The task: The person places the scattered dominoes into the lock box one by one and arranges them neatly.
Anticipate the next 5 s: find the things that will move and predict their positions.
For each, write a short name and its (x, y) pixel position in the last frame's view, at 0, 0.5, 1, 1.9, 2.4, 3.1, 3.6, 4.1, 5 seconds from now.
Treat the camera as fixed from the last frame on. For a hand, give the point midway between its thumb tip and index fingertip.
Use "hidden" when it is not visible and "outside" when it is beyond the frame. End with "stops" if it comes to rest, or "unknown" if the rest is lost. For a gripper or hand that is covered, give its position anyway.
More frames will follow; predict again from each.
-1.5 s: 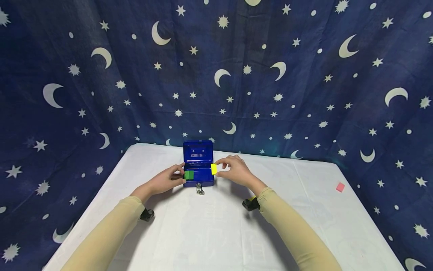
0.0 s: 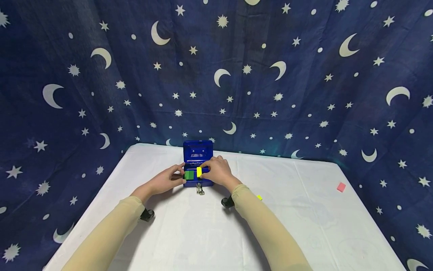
right hand: (201, 173) (199, 175) (199, 175) (199, 176) (198, 176) (198, 173) (208, 166) (224, 169) (247, 181)

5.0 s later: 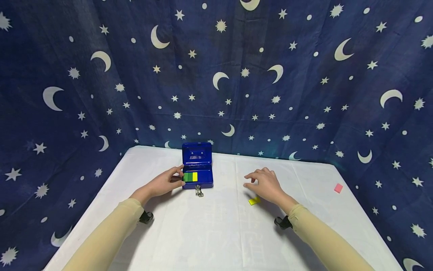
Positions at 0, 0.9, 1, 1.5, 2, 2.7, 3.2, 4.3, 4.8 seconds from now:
right hand: (246, 183) (250, 193) (250, 194) (253, 198) (258, 200) (259, 201) (260, 202) (258, 205) (254, 202)

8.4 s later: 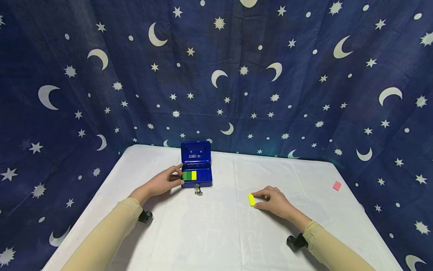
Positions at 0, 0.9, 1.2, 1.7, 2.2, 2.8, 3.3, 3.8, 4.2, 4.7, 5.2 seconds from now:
yellow domino: (252, 199) (252, 199) (252, 199) (249, 188) (244, 182) (232, 177) (219, 173) (211, 171) (205, 171) (200, 172) (199, 175)
right hand: (254, 201) (255, 202) (255, 201) (252, 190) (246, 184) (234, 178) (223, 174) (214, 172) (207, 171) (202, 173) (202, 176)

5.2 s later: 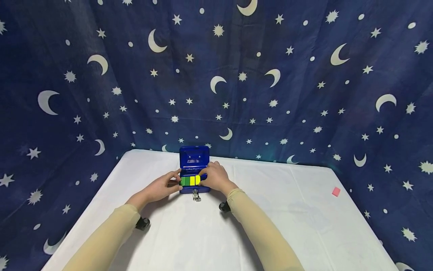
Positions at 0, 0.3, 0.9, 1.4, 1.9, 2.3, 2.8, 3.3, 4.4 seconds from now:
right hand: (200, 181) (200, 181) (200, 181) (200, 181) (200, 181) (200, 181) (199, 181) (199, 178) (212, 184)

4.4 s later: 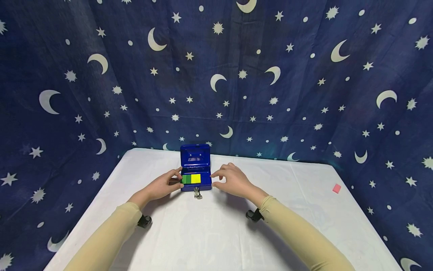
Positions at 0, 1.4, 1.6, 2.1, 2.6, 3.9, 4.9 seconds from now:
pink domino: (336, 188) (336, 188) (336, 188) (336, 188) (336, 188) (336, 188) (327, 189)
right hand: (213, 182) (264, 186) (273, 184) (295, 184) (314, 185) (343, 195) (335, 192)

